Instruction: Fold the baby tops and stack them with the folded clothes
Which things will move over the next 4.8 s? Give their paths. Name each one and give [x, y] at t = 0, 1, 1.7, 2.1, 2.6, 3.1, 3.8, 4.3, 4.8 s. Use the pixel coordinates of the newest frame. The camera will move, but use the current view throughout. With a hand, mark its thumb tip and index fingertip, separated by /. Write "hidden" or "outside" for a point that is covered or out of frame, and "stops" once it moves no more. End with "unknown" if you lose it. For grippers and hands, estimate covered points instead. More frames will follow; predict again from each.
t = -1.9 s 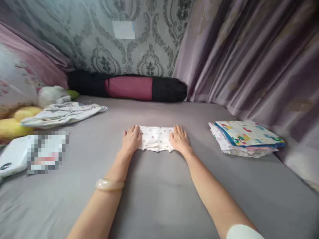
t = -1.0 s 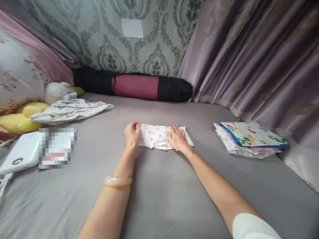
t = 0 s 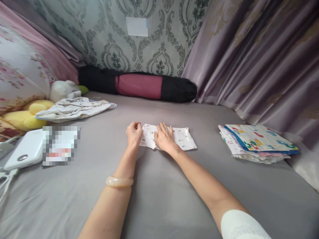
left hand: [140, 125]/[142, 124] [139, 125]/[141, 123] [138, 124]/[140, 123] [144, 123]/[145, 122] [164, 136]/[164, 129] [164, 136]/[164, 130] [164, 136]/[163, 130] [161, 134]/[159, 129] [157, 133]/[154, 127]
right hand: [156, 132]/[158, 126] [146, 133]/[150, 126] [141, 133]/[145, 126] [152, 131]/[154, 123] [169, 135]/[168, 128] [169, 135]/[169, 128] [172, 135]/[172, 128] unknown

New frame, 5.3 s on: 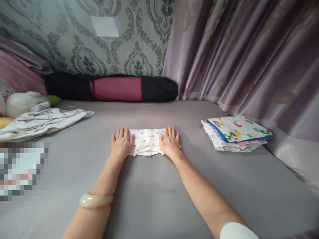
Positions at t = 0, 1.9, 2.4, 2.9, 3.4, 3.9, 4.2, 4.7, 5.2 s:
white baby top with small prints: [147, 141] [170, 133] [220, 123] [240, 121] [240, 125] [234, 127] [232, 128] [230, 127] [229, 127]
right hand: [160, 134]/[166, 128] [197, 131]/[195, 129] [244, 118]/[240, 119] [269, 115]/[268, 109] [267, 121]/[266, 114] [259, 125]/[258, 120] [255, 127]/[256, 122] [256, 126]/[254, 125] [250, 121]/[248, 121]

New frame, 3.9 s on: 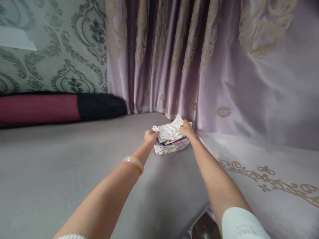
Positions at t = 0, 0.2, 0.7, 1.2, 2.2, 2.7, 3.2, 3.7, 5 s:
white baby top with small prints: [169, 131] [168, 131] [170, 131] [169, 131] [171, 130] [170, 130] [168, 130] [143, 129] [143, 129]
left hand: [159, 132]/[158, 133] [156, 134]/[156, 136] [124, 142]/[124, 143] [67, 156]/[68, 156] [70, 155]/[66, 156] [69, 155]/[65, 157] [68, 155]/[66, 156] [66, 154]/[64, 153] unknown
right hand: [183, 126]/[183, 123] [181, 128]/[182, 125] [183, 127]/[183, 126] [180, 124]/[180, 124] [167, 128]/[169, 126] [156, 131]/[158, 127] [156, 135]/[155, 129] [115, 152]/[118, 145] [75, 166]/[82, 155]

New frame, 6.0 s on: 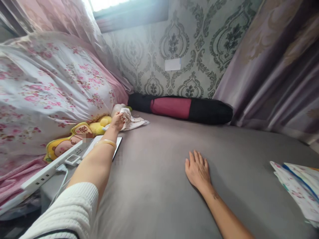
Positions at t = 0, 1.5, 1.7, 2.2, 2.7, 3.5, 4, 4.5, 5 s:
white baby top with hippo picture and ties: [127, 118] [189, 145] [190, 147] [189, 149] [190, 149] [195, 152] [196, 157] [195, 156] [194, 155]
left hand: [126, 112]/[123, 112] [177, 123]/[188, 129] [180, 128]/[192, 133] [192, 160]/[196, 151] [185, 148]/[185, 143] [179, 138]/[177, 139] [183, 145]/[180, 144] [181, 142]/[181, 146] [179, 144]/[176, 143]

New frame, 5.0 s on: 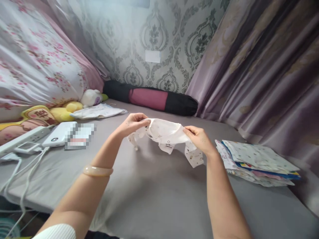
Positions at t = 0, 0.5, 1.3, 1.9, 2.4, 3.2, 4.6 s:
white baby top with hippo picture and ties: [164, 135] [163, 163] [174, 123] [173, 119] [172, 129] [170, 127] [169, 123]
left hand: [151, 123]/[150, 124] [138, 109]/[137, 106] [158, 100]/[156, 100] [156, 105]/[154, 106] [161, 106]/[159, 105] [157, 98]/[155, 99] [160, 97]/[157, 99]
right hand: [183, 130]/[180, 131] [195, 124]/[190, 124] [193, 106]/[191, 110] [193, 116]/[189, 119] [194, 116]/[189, 117] [197, 108]/[195, 109] [198, 106]/[193, 108]

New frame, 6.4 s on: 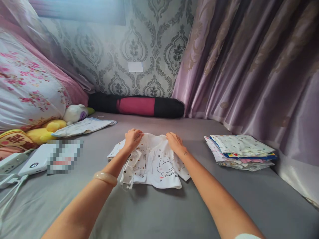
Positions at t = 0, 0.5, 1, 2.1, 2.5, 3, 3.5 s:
white baby top with hippo picture and ties: [152, 160] [151, 162] [151, 162] [153, 154] [153, 152] stops
left hand: [143, 134]/[142, 134] [143, 138]/[142, 139] [143, 138]/[143, 138] [144, 133]/[144, 133] [134, 134]/[133, 132] [116, 136]/[115, 139] [121, 145]/[117, 144]
right hand: [167, 137]/[166, 139] [164, 140]/[164, 140] [164, 139]/[164, 140] [166, 133]/[166, 135] [174, 138]/[176, 144] [179, 151]/[181, 154] [181, 153]/[182, 156]

